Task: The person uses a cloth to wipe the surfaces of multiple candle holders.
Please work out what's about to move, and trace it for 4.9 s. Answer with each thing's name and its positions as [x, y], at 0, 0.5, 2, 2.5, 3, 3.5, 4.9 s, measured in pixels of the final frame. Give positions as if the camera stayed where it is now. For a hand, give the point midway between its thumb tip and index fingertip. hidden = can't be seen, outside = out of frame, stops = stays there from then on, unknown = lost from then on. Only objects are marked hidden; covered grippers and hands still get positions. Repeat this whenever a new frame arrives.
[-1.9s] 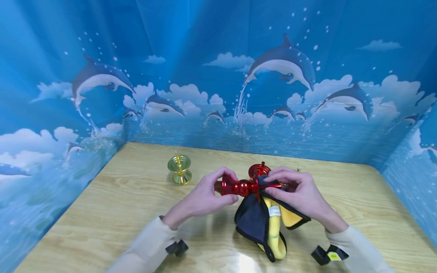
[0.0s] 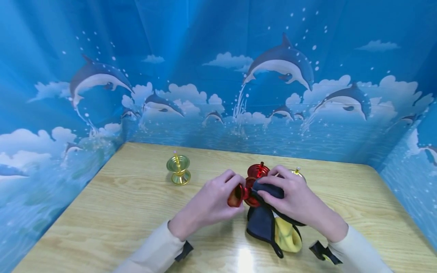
red metallic candle holder: [244, 193] [245, 188] [242, 188] [242, 178] [234, 166] [237, 167] [240, 173]
dark gray and yellow cloth: [273, 222] [271, 228] [272, 224] [267, 219] [270, 213] [262, 208] [261, 205]
left hand: [244, 197] [243, 193] [240, 190] [237, 177] [227, 168] [232, 168] [241, 177]
right hand: [259, 190] [256, 197] [258, 191] [255, 193] [265, 183] [258, 181] [258, 178]

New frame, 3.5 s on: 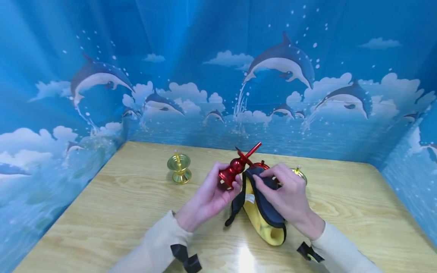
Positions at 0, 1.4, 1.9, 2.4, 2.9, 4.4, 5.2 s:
red metallic candle holder: [238, 165] [241, 172] [240, 172] [242, 171] [235, 171] [243, 173] [244, 185]
dark gray and yellow cloth: [262, 206] [262, 204] [262, 204] [264, 199] [265, 197] [265, 202] [273, 206]
left hand: [233, 166] [241, 175] [242, 175] [242, 174] [236, 173] [236, 169] [242, 179]
right hand: [258, 179] [259, 176] [254, 178] [265, 169] [271, 172] [266, 174] [254, 180]

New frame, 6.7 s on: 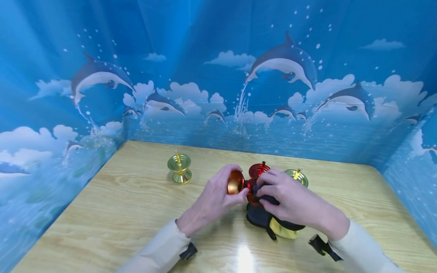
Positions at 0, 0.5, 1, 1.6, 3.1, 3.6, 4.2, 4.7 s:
red metallic candle holder: [247, 187] [244, 182] [249, 194] [240, 180] [238, 158] [238, 161] [238, 162] [242, 163]
dark gray and yellow cloth: [273, 217] [268, 215] [275, 213] [283, 189] [257, 200] stops
left hand: [244, 181] [240, 177] [246, 187] [229, 168] [222, 159] [225, 159] [226, 160] [229, 162]
right hand: [257, 202] [255, 192] [258, 183] [295, 157] [253, 173] [249, 174] stops

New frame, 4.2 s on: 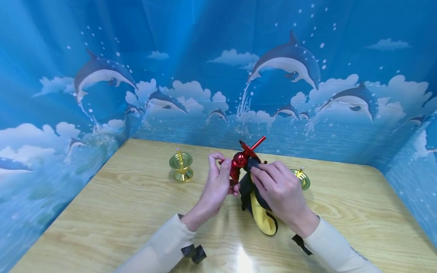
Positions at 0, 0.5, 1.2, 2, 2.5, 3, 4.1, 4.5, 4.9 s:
red metallic candle holder: [240, 161] [244, 162] [238, 168] [241, 165] [242, 163] [242, 163] [240, 165] [245, 175] [251, 189]
dark gray and yellow cloth: [258, 199] [258, 202] [256, 199] [257, 205] [256, 201] [253, 202] [266, 195] [282, 188] [280, 204]
left hand: [228, 159] [231, 161] [235, 167] [237, 166] [237, 164] [236, 163] [231, 163] [237, 176] [246, 189]
right hand: [251, 173] [250, 174] [248, 172] [244, 177] [247, 171] [245, 174] [273, 169] [293, 152] [270, 165]

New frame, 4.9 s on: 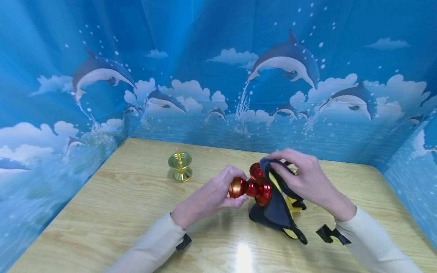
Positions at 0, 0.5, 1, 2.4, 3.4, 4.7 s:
red metallic candle holder: [251, 188] [246, 198] [252, 208] [244, 186] [244, 189] [241, 189]
dark gray and yellow cloth: [279, 203] [275, 214] [279, 215] [275, 199] [270, 202] [258, 206]
left hand: [245, 188] [250, 196] [256, 211] [246, 183] [242, 186] [247, 186]
right hand: [269, 164] [253, 192] [255, 197] [277, 166] [268, 181] [244, 193]

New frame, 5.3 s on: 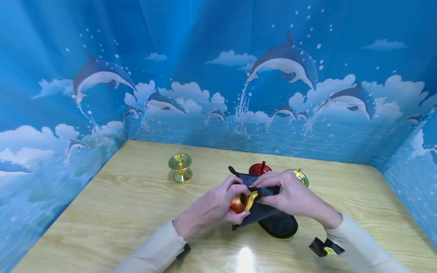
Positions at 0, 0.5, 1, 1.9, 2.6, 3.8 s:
red metallic candle holder: [241, 202] [235, 193] [235, 187] [231, 184] [225, 176] [221, 173]
dark gray and yellow cloth: [266, 208] [266, 205] [295, 198] [346, 191] [357, 192] [356, 199]
left hand: [249, 201] [238, 193] [228, 188] [221, 190] [228, 178] [223, 170]
right hand: [254, 198] [266, 194] [310, 175] [372, 159] [383, 160] [388, 165]

